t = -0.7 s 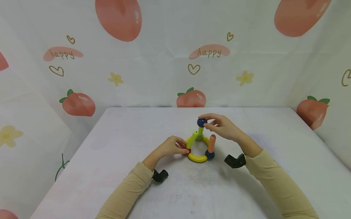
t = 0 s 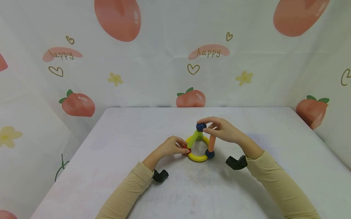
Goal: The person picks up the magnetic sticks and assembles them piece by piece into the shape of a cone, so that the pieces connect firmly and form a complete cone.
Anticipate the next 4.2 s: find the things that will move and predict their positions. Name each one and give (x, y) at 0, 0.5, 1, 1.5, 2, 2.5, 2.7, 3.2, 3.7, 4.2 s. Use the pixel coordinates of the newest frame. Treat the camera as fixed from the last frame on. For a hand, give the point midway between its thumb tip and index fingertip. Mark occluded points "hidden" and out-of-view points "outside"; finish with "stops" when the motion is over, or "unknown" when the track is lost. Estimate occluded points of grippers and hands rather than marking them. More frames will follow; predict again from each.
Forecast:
colorful magnetic stick-and-ball cone assembly: (200, 144) (200, 145) (200, 145) (200, 145) (200, 145) (201, 143) (201, 141) (202, 135) (202, 132) hidden
left hand: (187, 150) (187, 150) (187, 150) (187, 150) (187, 150) (188, 150) (189, 148) (190, 142) (190, 138) unknown
right hand: (200, 128) (203, 133) (202, 133) (199, 131) (198, 131) (199, 129) (199, 127) (199, 121) (200, 118) unknown

